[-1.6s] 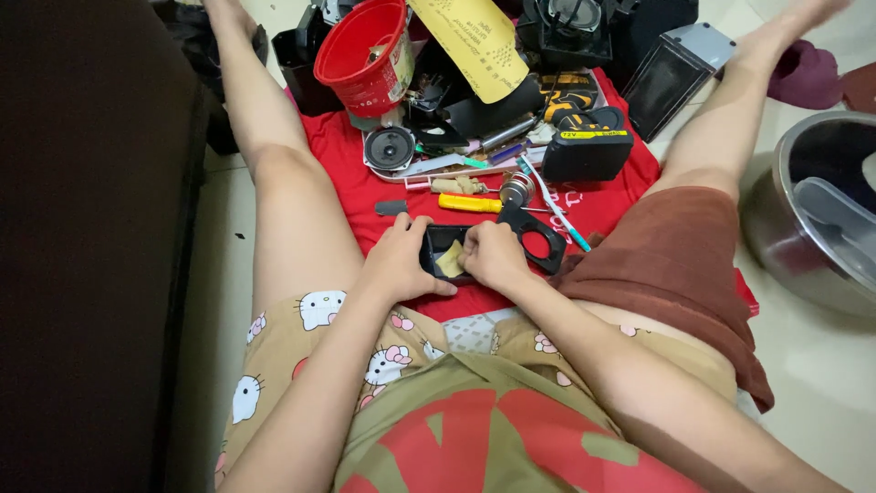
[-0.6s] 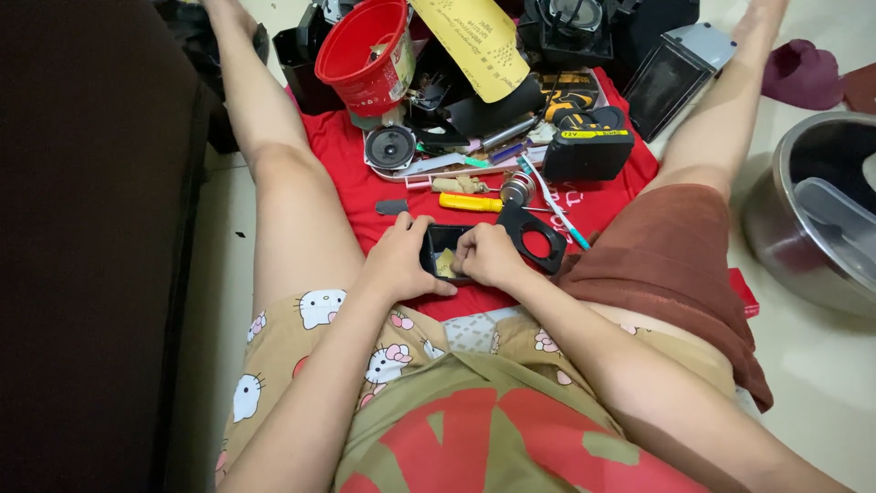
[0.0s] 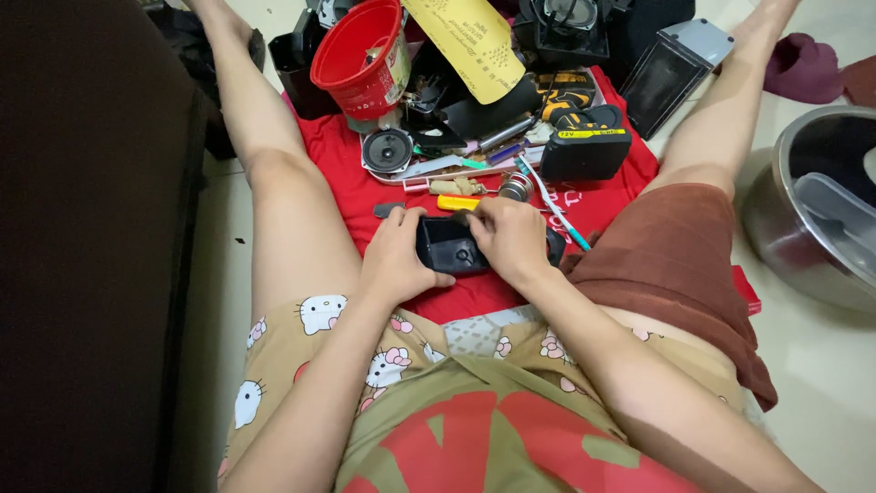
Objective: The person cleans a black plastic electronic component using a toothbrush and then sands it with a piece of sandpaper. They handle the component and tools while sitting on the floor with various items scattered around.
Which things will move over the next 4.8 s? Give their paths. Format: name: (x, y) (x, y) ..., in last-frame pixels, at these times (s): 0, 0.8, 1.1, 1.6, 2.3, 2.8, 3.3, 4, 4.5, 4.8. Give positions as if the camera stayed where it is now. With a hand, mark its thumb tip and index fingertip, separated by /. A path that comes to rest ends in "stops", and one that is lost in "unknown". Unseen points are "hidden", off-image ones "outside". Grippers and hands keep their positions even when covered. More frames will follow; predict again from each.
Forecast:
small yellow sandpaper piece: (465, 219) (461, 237) (467, 224) (464, 229) (475, 229) (481, 229) (482, 229) (486, 219) (484, 242) (474, 233)
right hand: (475, 221)/(477, 220) (475, 236)/(473, 236) (478, 229)/(478, 220) (476, 227)/(478, 216) (484, 226)/(485, 224) (494, 226)/(496, 224) (492, 227)/(492, 224) (498, 216)/(501, 214) (495, 236)/(497, 235) (482, 229)/(484, 227)

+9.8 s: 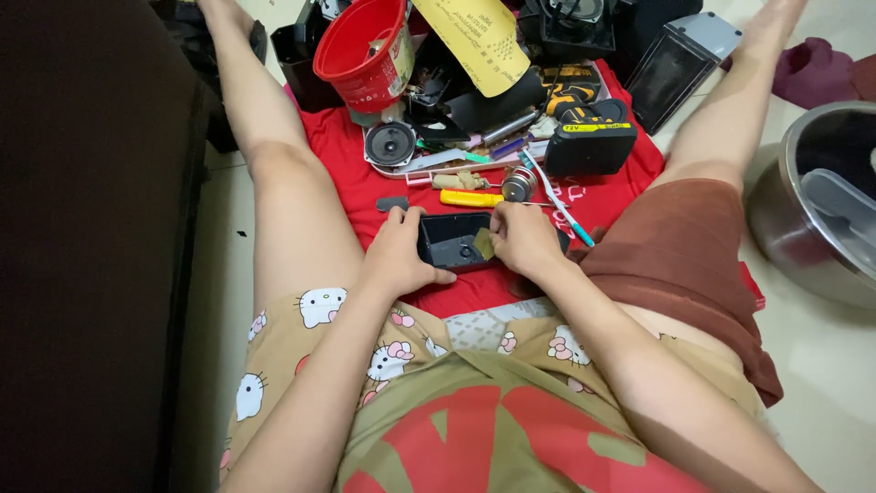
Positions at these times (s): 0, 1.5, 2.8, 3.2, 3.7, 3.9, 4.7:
small yellow sandpaper piece: (485, 242) (522, 183) (476, 224) (468, 241) (465, 226) (468, 223) (460, 246)
left hand: (448, 284)/(423, 219) (457, 255)/(450, 256) (440, 239)/(442, 238) (443, 240)/(439, 237) (463, 302)/(434, 248) (465, 304)/(439, 256) (461, 304)/(439, 258)
right hand: (495, 238)/(494, 232) (540, 185)/(541, 177) (481, 231)/(491, 219) (476, 250)/(483, 241) (470, 233)/(476, 222) (474, 230)/(482, 218) (465, 255)/(472, 238)

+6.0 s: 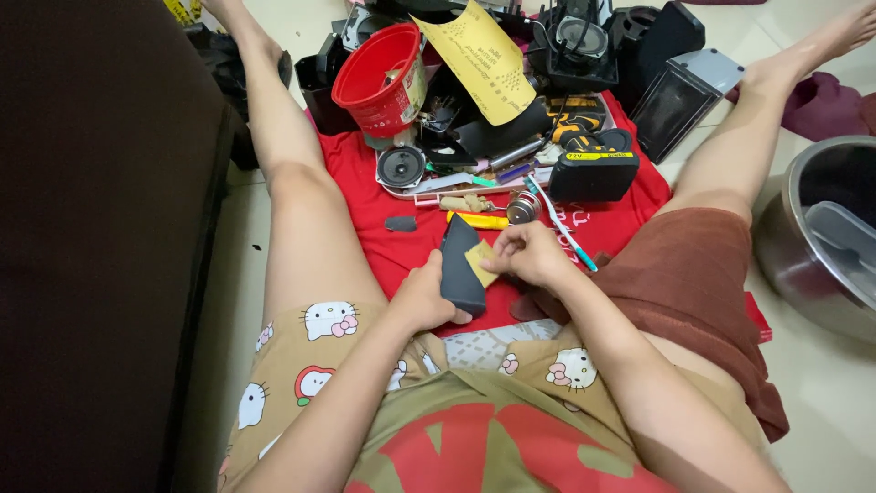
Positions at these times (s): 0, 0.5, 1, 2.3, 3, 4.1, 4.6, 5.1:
small yellow sandpaper piece: (482, 263) (471, 277) (477, 269) (484, 275) (476, 276) (469, 263) (481, 268) (475, 251)
right hand: (488, 270)/(495, 257) (474, 284)/(481, 268) (480, 273)/(486, 261) (490, 280)/(492, 269) (478, 280)/(484, 270) (473, 268)/(479, 257) (485, 274)/(491, 264) (477, 255)/(485, 248)

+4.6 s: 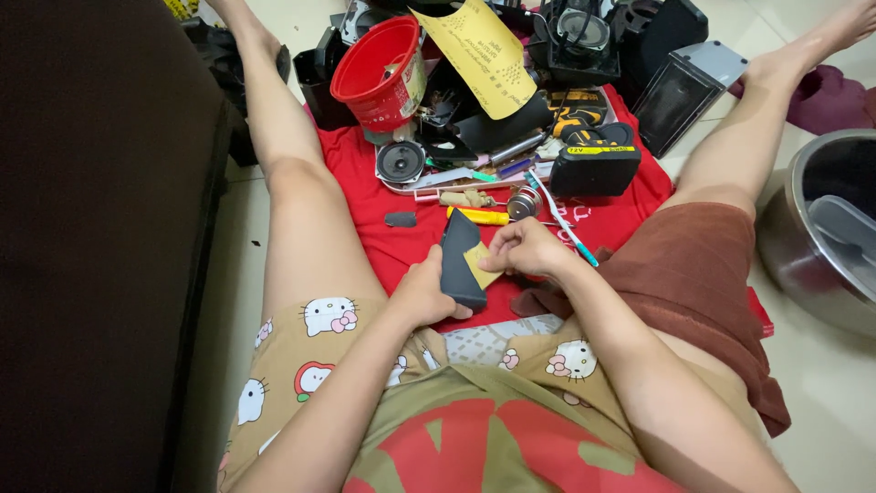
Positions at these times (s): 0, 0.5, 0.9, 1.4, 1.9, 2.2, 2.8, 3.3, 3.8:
small yellow sandpaper piece: (482, 264) (475, 247) (484, 253) (480, 246) (476, 286) (467, 265) (472, 279) (480, 236) (474, 273)
right hand: (486, 270)/(491, 260) (477, 251)/(486, 244) (488, 258)/(494, 250) (483, 252)/(490, 244) (480, 288)/(483, 277) (473, 268)/(477, 258) (474, 282)/(478, 270) (480, 239)/(491, 234) (479, 276)/(484, 266)

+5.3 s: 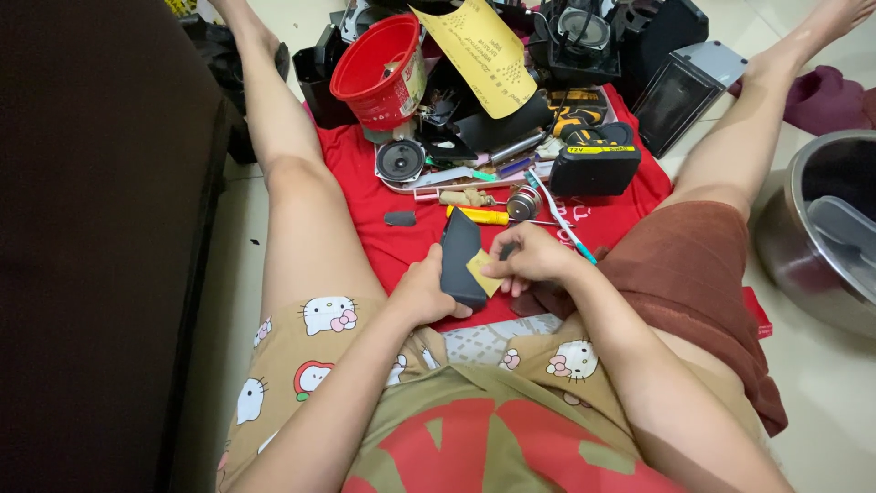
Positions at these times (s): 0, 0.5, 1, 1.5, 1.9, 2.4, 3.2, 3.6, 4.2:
black plastic speaker housing: (461, 262) (461, 265) (461, 264) (462, 263) (462, 263) (461, 264) (463, 265) (461, 266) (482, 274)
small yellow sandpaper piece: (485, 273) (474, 231) (475, 239) (473, 248) (473, 247) (477, 243) (480, 255) (481, 240) (528, 220)
left hand: (465, 316)/(446, 271) (465, 316)/(445, 272) (464, 315)/(445, 272) (465, 315)/(444, 272) (466, 315)/(445, 272) (465, 316)/(445, 272) (466, 318)/(446, 273) (445, 316)/(435, 256) (485, 264)/(461, 256)
right hand: (489, 272)/(494, 269) (476, 238)/(483, 228) (478, 249)/(484, 235) (468, 247)/(472, 247) (471, 248)/(474, 247) (475, 245)/(480, 246) (475, 256)/(479, 255) (477, 243)/(481, 240) (523, 210)/(528, 216)

